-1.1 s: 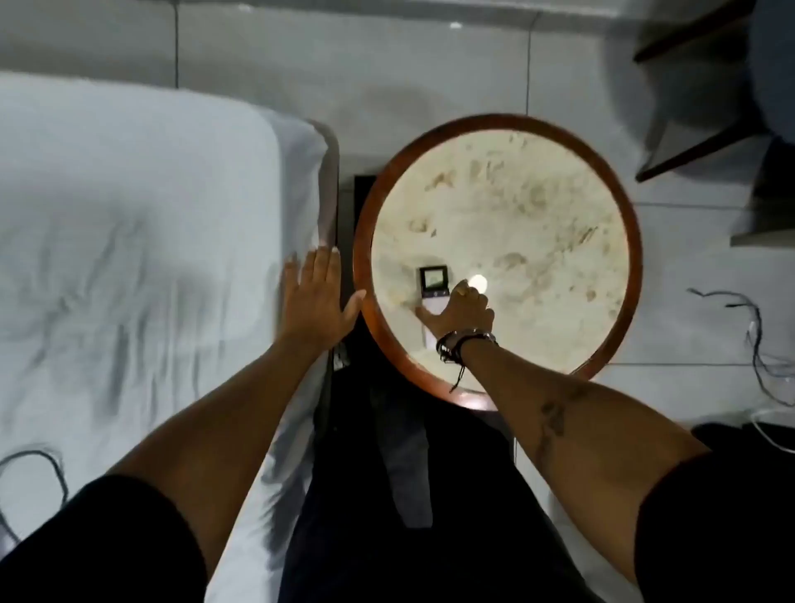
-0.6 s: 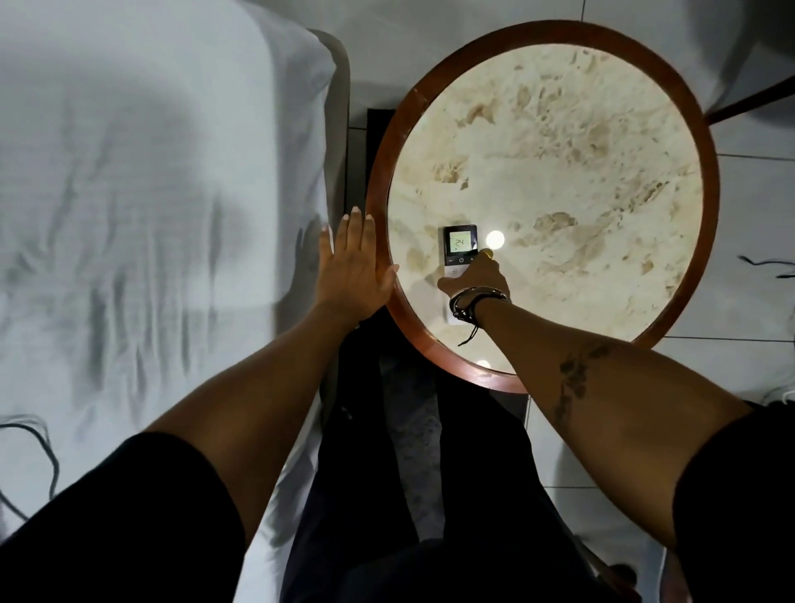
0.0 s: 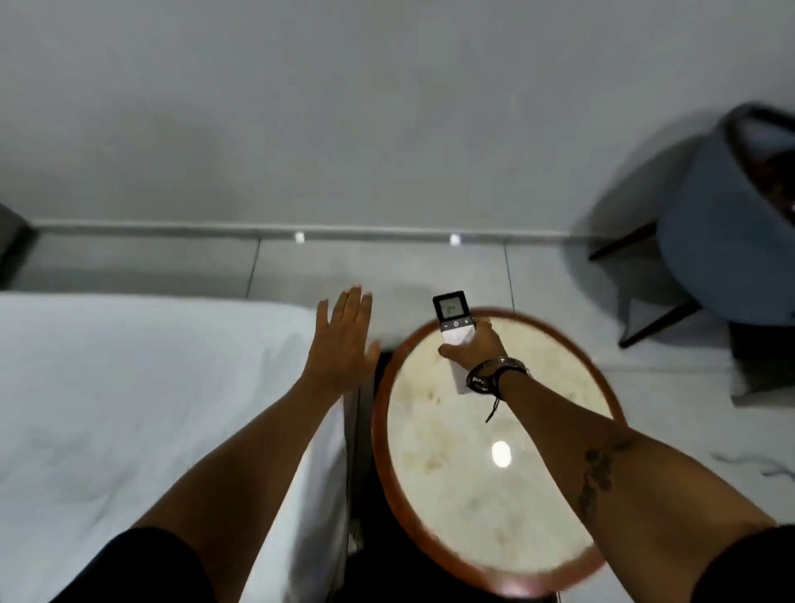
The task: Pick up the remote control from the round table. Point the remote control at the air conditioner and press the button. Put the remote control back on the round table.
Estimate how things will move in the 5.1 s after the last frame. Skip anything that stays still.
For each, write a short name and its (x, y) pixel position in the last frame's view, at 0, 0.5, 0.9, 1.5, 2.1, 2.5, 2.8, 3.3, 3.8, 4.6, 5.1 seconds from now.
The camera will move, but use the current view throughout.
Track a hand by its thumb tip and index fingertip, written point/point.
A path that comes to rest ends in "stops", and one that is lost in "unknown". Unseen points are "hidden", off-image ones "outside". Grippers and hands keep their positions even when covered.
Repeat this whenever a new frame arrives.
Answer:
white remote control with black display: (458, 341) outside hidden hidden hidden hidden hidden hidden hidden (485, 92) (458, 445)
left hand: (376, 343)/(366, 298) outside unknown
right hand: (438, 352)/(462, 337) outside unknown

